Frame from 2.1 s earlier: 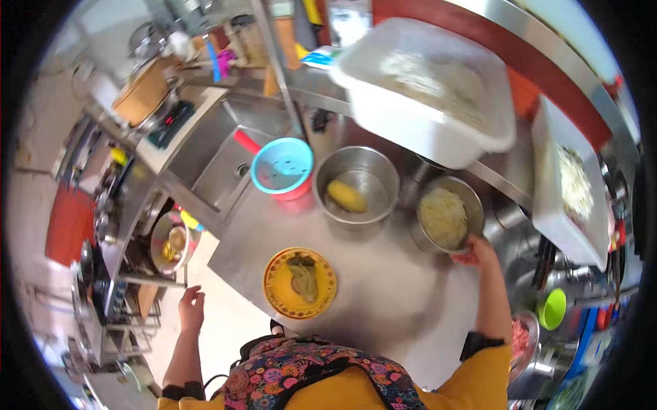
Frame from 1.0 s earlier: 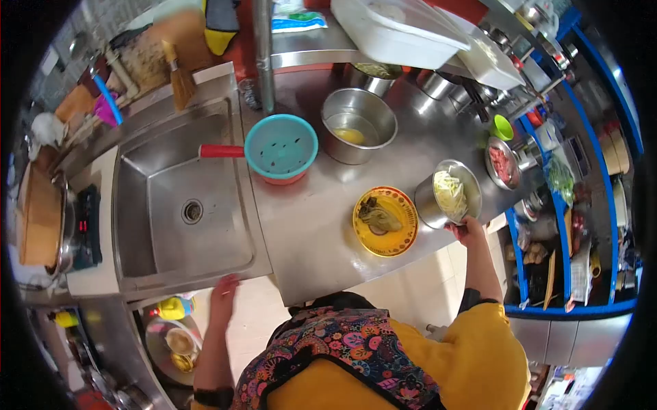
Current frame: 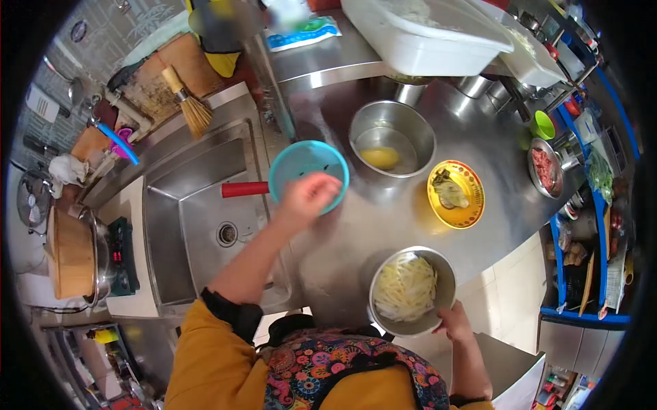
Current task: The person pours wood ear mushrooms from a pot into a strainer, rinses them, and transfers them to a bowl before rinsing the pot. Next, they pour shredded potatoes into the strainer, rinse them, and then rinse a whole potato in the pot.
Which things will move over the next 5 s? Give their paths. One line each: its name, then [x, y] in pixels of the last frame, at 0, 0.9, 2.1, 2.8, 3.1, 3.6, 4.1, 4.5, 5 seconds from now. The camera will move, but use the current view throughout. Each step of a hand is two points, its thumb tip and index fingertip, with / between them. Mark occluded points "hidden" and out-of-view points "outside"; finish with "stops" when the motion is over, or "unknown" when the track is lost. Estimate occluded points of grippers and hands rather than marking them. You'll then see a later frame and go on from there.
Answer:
small steel pot: [412, 291] [374, 240] stops
shredded potatoes: [404, 288] [370, 242] stops
teal plastic strainer: [308, 174] [298, 174] [244, 252] [158, 212] [148, 196] [172, 192] [175, 187] [168, 197] [155, 197]
red plastic water ladle: [303, 193] [299, 202] [298, 168] stops
faucet with blue hose spout: [117, 142] [117, 142] [117, 142] [117, 142] [120, 138] [152, 122] [149, 125] [147, 124] [119, 137]
left hand: [333, 189]/[336, 188] [237, 199]/[233, 179] [211, 261]/[217, 251] [143, 238]/[136, 225] [131, 208]/[132, 203] [157, 196]/[159, 189] [160, 193]/[162, 189] [162, 197]/[153, 193] [146, 202]/[138, 197]
right hand: [439, 310]/[433, 304] [340, 160]/[347, 153] [320, 296]/[322, 302] [120, 193]/[122, 172] [68, 117]/[83, 99] [121, 149]/[129, 146] [119, 150]/[126, 149] [122, 149]/[129, 147] [69, 110]/[90, 112]

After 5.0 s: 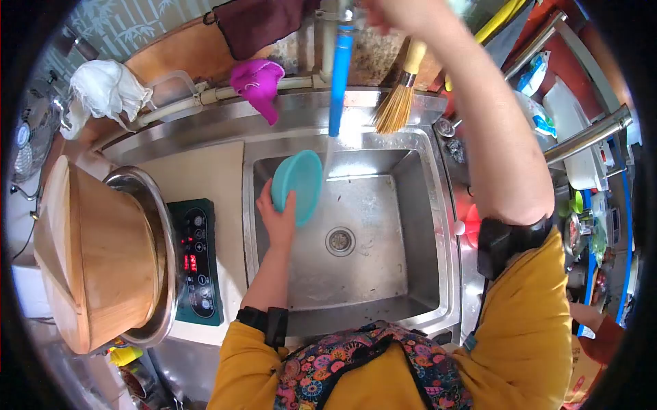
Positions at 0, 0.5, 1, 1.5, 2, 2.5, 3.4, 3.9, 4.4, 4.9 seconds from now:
small steel pot: [516, 273] [516, 273] [516, 273] [516, 273] [516, 273] [516, 273] [529, 286] [490, 208] [420, 180] [436, 150]
shredded potatoes: [518, 275] [518, 275] [518, 275] [518, 275] [518, 275] [518, 275] [531, 289] [489, 217] [409, 218] [417, 209]
teal plastic strainer: [298, 188] [396, 240] [385, 286] [290, 269] [264, 265] [348, 249] [410, 270] [453, 266] [405, 234] [415, 218]
red plastic water ladle: [472, 225] [472, 225] [472, 225] [473, 217] [393, 232] [500, 218] stops
left hand: [293, 195]/[270, 181] [352, 290]/[348, 247] [366, 290]/[361, 263] [260, 289]/[249, 275] [245, 285]/[234, 275] [335, 279]/[322, 255] [396, 290]/[381, 265] [439, 274]/[418, 240] [396, 245]/[377, 220] [403, 233]/[380, 202]
right hand: outside/[376, 1] [421, 243]/[426, 225] [406, 291]/[405, 279] [460, 245]/[457, 246] [420, 284]/[427, 275] [491, 281]/[472, 287] [540, 311]/[533, 310] [524, 247]/[522, 232] [457, 228]/[479, 194] [479, 212]/[516, 178]

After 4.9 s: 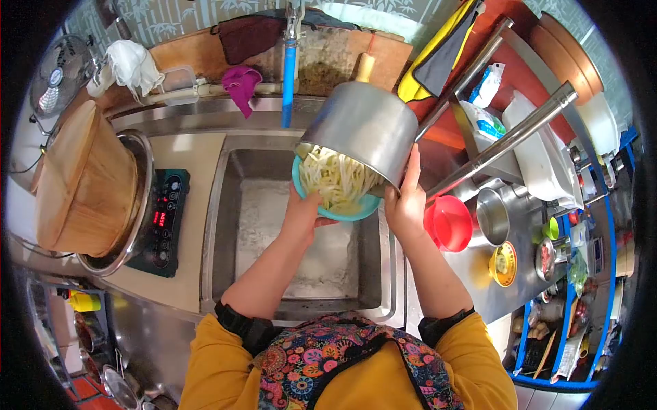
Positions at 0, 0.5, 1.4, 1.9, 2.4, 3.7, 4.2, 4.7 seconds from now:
small steel pot: [359, 135] [356, 123] [339, 232] [324, 243] [319, 250] [271, 204] [285, 203] [290, 211]
shredded potatoes: [337, 179] [328, 173] [288, 266] [319, 250] [322, 253] [261, 203] [276, 208] [283, 212]
teal plastic strainer: [336, 189] [331, 180] [283, 267] [298, 232] [342, 218] hidden hidden hidden
left hand: [321, 197]/[309, 174] [316, 193]/[300, 165] [275, 275]/[265, 259] [292, 262]/[294, 232] [313, 234]/[303, 202] [249, 215]/[246, 208] [270, 211]/[274, 207] [265, 208]/[275, 217]
right hand: [391, 183]/[422, 148] [397, 177]/[426, 135] [353, 254]/[348, 252] [333, 252]/[330, 252] [332, 262]/[329, 265] [311, 19]/[328, 23] [283, 61]/[293, 71] [279, 94]/[294, 101]

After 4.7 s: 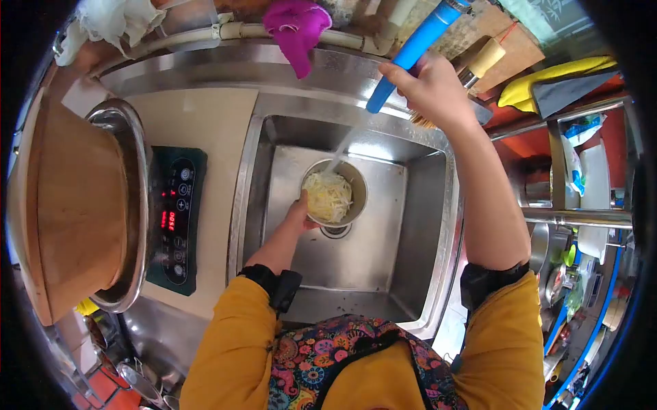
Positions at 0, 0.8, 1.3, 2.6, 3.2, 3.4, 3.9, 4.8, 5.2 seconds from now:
small steel pot: [334, 193] [340, 187] [328, 197] [330, 191] [313, 188] [317, 195] [318, 199] [384, 320] [456, 362]
shredded potatoes: [327, 197] [334, 190] [328, 202] [327, 196] [310, 191] [314, 200] [315, 202] [385, 316] [456, 360]
faucet with blue hose spout: [413, 53] [415, 55] [413, 56] [418, 51] [417, 56] [417, 56] [418, 55] [417, 72] [417, 72]
left hand: [305, 191]/[316, 200] [327, 201]/[323, 196] [314, 215]/[316, 212] [313, 213]/[315, 204] [300, 211]/[300, 205] [305, 218]/[303, 209] [304, 223]/[302, 210] [353, 342]/[354, 322] [430, 368]/[424, 361]
right hand: [383, 69]/[401, 84] [389, 72]/[403, 79] [393, 74]/[405, 86] [396, 71]/[406, 74] [483, 30]/[466, 28] unknown

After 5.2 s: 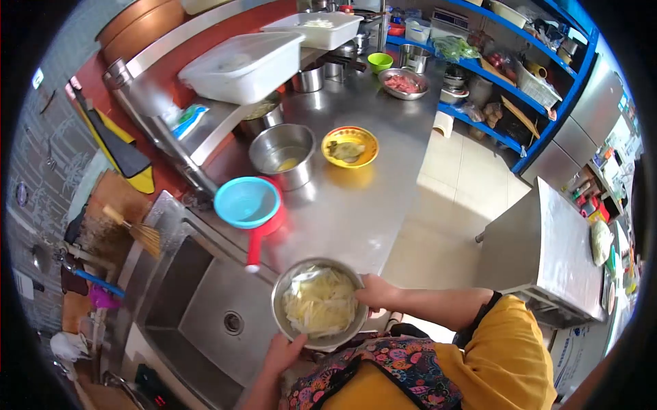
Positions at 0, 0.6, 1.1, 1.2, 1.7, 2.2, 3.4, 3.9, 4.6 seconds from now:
small steel pot: [319, 302] [424, 146] [361, 94] [344, 91] [296, 95] [291, 95] [291, 95] [291, 95] hidden
shredded potatoes: [319, 301] [422, 152] [360, 98] [343, 94] [294, 94] hidden hidden hidden hidden
large steel pot: [282, 155] [282, 155] [282, 155] [282, 155] [282, 155] [282, 155] [295, 145] [324, 153] [210, 234]
whole peeled potato: [288, 164] [288, 164] [288, 164] [288, 164] [288, 164] [288, 164] [296, 157] [338, 150] [213, 221]
left hand: [302, 335]/[305, 333] [376, 205]/[364, 199] [353, 179]/[345, 179] [353, 180]/[346, 181] [373, 180]/[366, 187] [369, 181]/[362, 186] [312, 157]/[298, 172] [343, 156]/[333, 151] [228, 223]/[200, 230]
right hand: [355, 294]/[352, 292] [446, 151]/[446, 156] [378, 97]/[377, 102] [361, 94]/[359, 100] [298, 86]/[296, 94] [313, 107]/[311, 114] [331, 129]/[332, 138] [349, 137]/[346, 143] [227, 205]/[222, 210]

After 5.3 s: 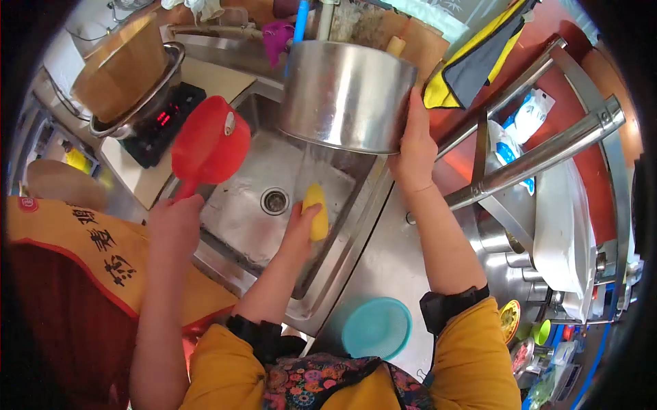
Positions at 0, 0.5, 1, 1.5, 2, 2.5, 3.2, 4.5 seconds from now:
large steel pot: [347, 97] [373, 224] [480, 305] [367, 241] [285, 191] [275, 181] [286, 165] [272, 171]
whole peeled potato: [315, 212] [378, 235] [385, 329] [378, 323] [378, 323] [378, 323] hidden hidden
faucet with blue hose spout: [301, 20] [301, 20] [301, 20] [301, 20] [300, 37] stops
left hand: [317, 205]/[312, 200] [388, 260]/[382, 218] [384, 344]/[396, 322] [323, 260]/[318, 233] [266, 219]/[250, 206] [268, 200]/[251, 190] [257, 167]/[254, 152] [256, 155]/[249, 144]
right hand: [397, 139]/[415, 93] [412, 253]/[410, 239] [494, 336]/[491, 329] [424, 243]/[425, 239] outside [334, 16]/[333, 20] [281, 158]/[279, 157] [291, 181]/[290, 186]

